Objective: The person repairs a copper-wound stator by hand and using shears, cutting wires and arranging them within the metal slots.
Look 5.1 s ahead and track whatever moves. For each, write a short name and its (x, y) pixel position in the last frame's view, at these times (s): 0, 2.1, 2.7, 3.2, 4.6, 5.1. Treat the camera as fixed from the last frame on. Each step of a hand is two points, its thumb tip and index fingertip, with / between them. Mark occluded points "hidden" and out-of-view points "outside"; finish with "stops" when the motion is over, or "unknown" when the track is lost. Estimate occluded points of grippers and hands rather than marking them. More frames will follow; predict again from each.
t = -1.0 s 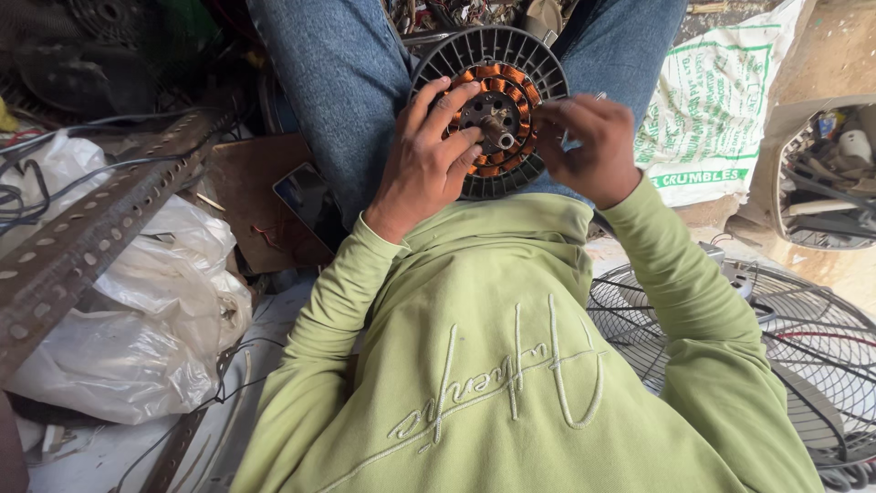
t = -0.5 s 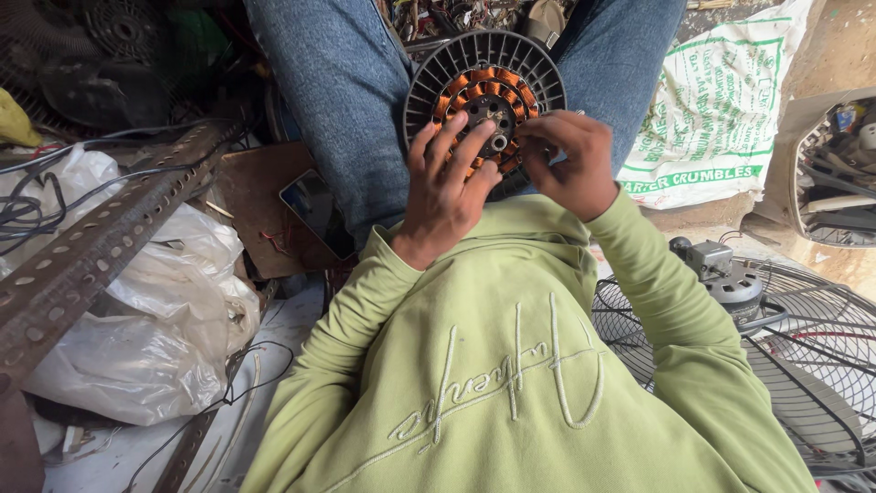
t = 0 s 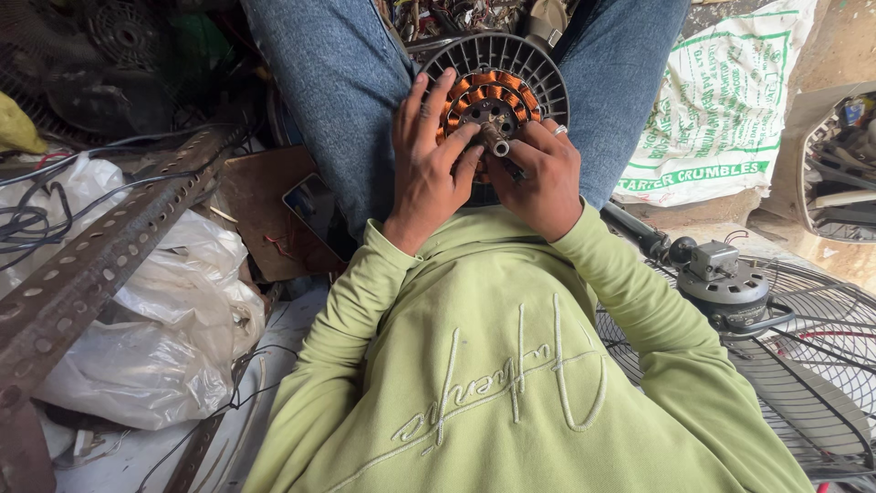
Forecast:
blue-handled screwdriver: hidden hidden (575, 180) (562, 190) (565, 197) hidden
left hand: (481, 147)/(474, 129) (467, 139)/(455, 123) (478, 129)/(505, 72) (483, 133)/(514, 85) (486, 136)/(494, 92) (500, 138)/(532, 74)

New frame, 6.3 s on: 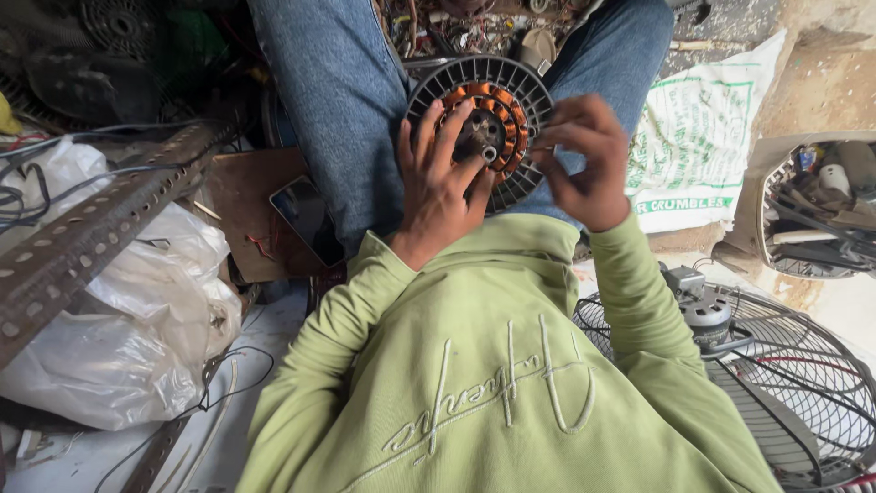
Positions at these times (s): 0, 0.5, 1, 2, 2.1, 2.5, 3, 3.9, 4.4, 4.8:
copper-wound stator in round black housing: (480, 133) (482, 126) (474, 130) (477, 151) (476, 142) (486, 146) stops
short thin wire sleeve: hidden hidden hidden hidden hidden hidden hidden (551, 86) (480, 250) (447, 317)
left hand: (489, 177)/(482, 161) (477, 179)/(465, 161) (482, 186)/(480, 178) (478, 151)/(480, 146) (478, 150)/(481, 145) outside outside (453, 135)/(448, 144) (474, 262)/(465, 262) (441, 321)/(432, 321)
right hand: (531, 155)/(539, 144) (499, 176)/(496, 167) (535, 180)/(537, 168) outside outside outside outside (566, 97)/(563, 87) (489, 255)/(491, 255) (460, 316)/(462, 312)

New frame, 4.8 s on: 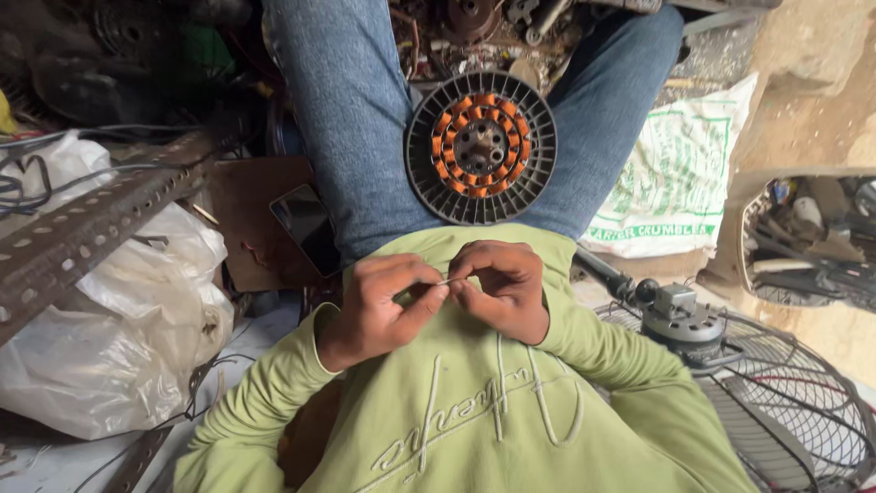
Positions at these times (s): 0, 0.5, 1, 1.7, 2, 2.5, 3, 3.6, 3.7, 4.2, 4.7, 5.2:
short thin wire sleeve: (448, 282) (441, 255) (442, 242) (461, 251) (463, 249) (457, 242) (452, 253) (459, 212) (463, 219) (482, 203) (475, 175) (474, 173)
left hand: (442, 286)/(432, 286) (432, 256)/(427, 254) (442, 250)/(436, 243) (456, 254)/(456, 252) (452, 248)/(451, 244) (447, 248)/(446, 235) (444, 248)/(447, 247) (450, 229)/(449, 221) (454, 230)/(453, 223) (468, 211)/(451, 176) (453, 186)/(448, 183) (455, 182)/(452, 183)
right hand: (462, 283)/(464, 278) (459, 253)/(446, 252) (459, 247)/(453, 241) (462, 247)/(472, 243) (466, 258)/(486, 250) (471, 240)/(518, 256) (456, 252)/(460, 244) (467, 225)/(471, 223) (468, 229)/(473, 229) (499, 193)/(495, 185) (492, 173)/(483, 162) (490, 177)/(484, 164)

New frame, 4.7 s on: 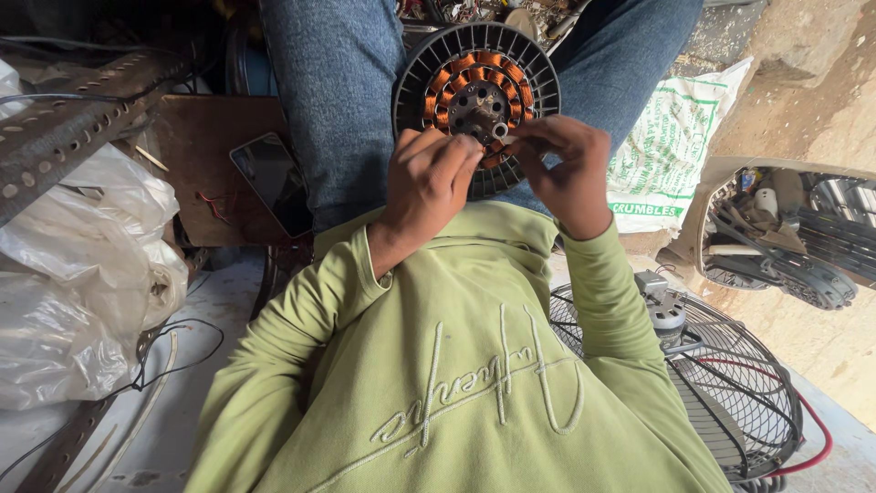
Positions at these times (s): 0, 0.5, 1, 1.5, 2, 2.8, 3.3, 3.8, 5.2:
copper-wound stator in round black housing: (476, 105) (480, 102) (488, 103) (497, 105) (493, 111) (495, 109) (494, 110) (494, 108) (482, 108)
left hand: (480, 153)/(475, 150) (482, 149)/(479, 150) (491, 162)/(473, 177) (492, 161)/(477, 171) (498, 165)/(490, 171) (490, 155)/(482, 159) (495, 150)/(490, 151) (486, 151)/(479, 158) (480, 147)/(473, 154)
right hand: (522, 143)/(516, 131) (521, 148)/(520, 133) (503, 146)/(504, 137) (512, 150)/(508, 141) (513, 153)/(521, 140) (505, 152)/(522, 147) (496, 149)/(517, 138) (502, 146)/(518, 139) (526, 141)/(517, 115)

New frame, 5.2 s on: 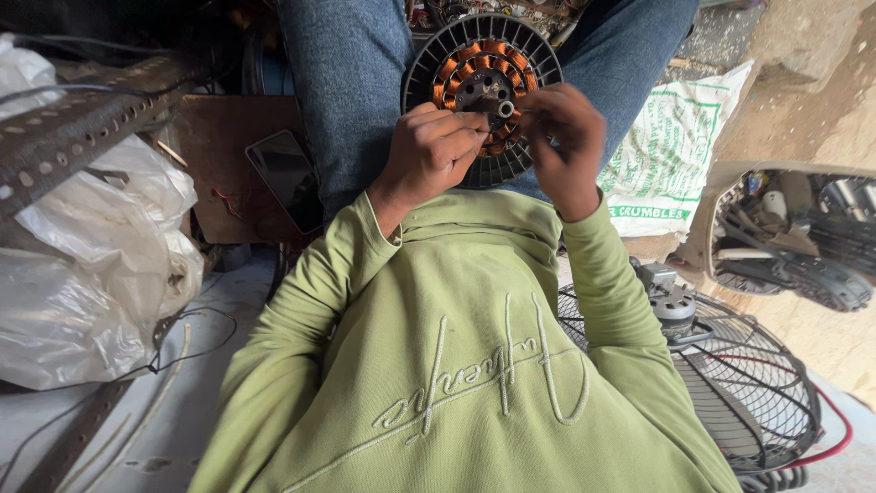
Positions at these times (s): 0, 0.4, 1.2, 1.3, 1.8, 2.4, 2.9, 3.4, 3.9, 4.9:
left hand: (482, 135)/(475, 143) (492, 139)/(487, 145) (488, 126)/(475, 138) (493, 147)/(473, 132) (499, 150)/(493, 135) (489, 152)/(486, 139) (492, 152)/(491, 138) (452, 163)/(451, 159) (486, 139)/(485, 124) (485, 136)/(489, 116)
right hand: (528, 129)/(517, 103) (513, 126)/(518, 118) (519, 129)/(518, 109) (538, 122)/(533, 96) (552, 120)/(542, 109) (505, 159)/(500, 139) (531, 127)/(529, 126) (566, 123)/(559, 112) (505, 120)/(504, 114) (495, 127)/(511, 116)

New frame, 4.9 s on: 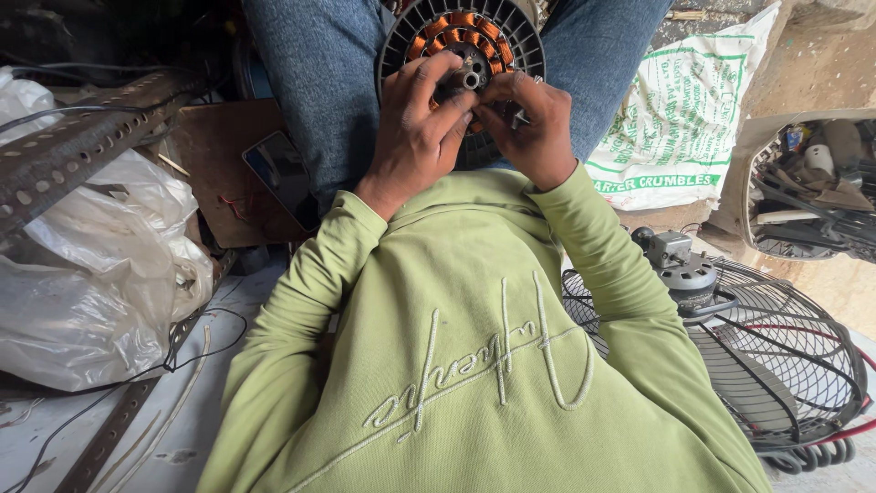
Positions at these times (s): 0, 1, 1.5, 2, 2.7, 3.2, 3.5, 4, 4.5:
copper-wound stator in round black housing: (460, 74) (464, 70) (460, 72) (459, 71) (449, 79) (451, 87) (455, 85) (453, 85) (449, 94)
left hand: (468, 119)/(470, 97) (470, 110)/(471, 94) (473, 97)/(479, 79) (473, 100)/(479, 83) (470, 96)/(476, 77) (472, 100)/(481, 80) (474, 97)/(482, 74) (472, 94)/(480, 72) (459, 104)/(466, 85)
right hand: (477, 108)/(491, 94) (487, 110)/(493, 100) (483, 119)/(484, 108) (475, 113)/(482, 110) (478, 104)/(484, 106) (476, 102)/(483, 100) (477, 100)/(489, 95) (475, 102)/(487, 108) (486, 93)/(493, 70)

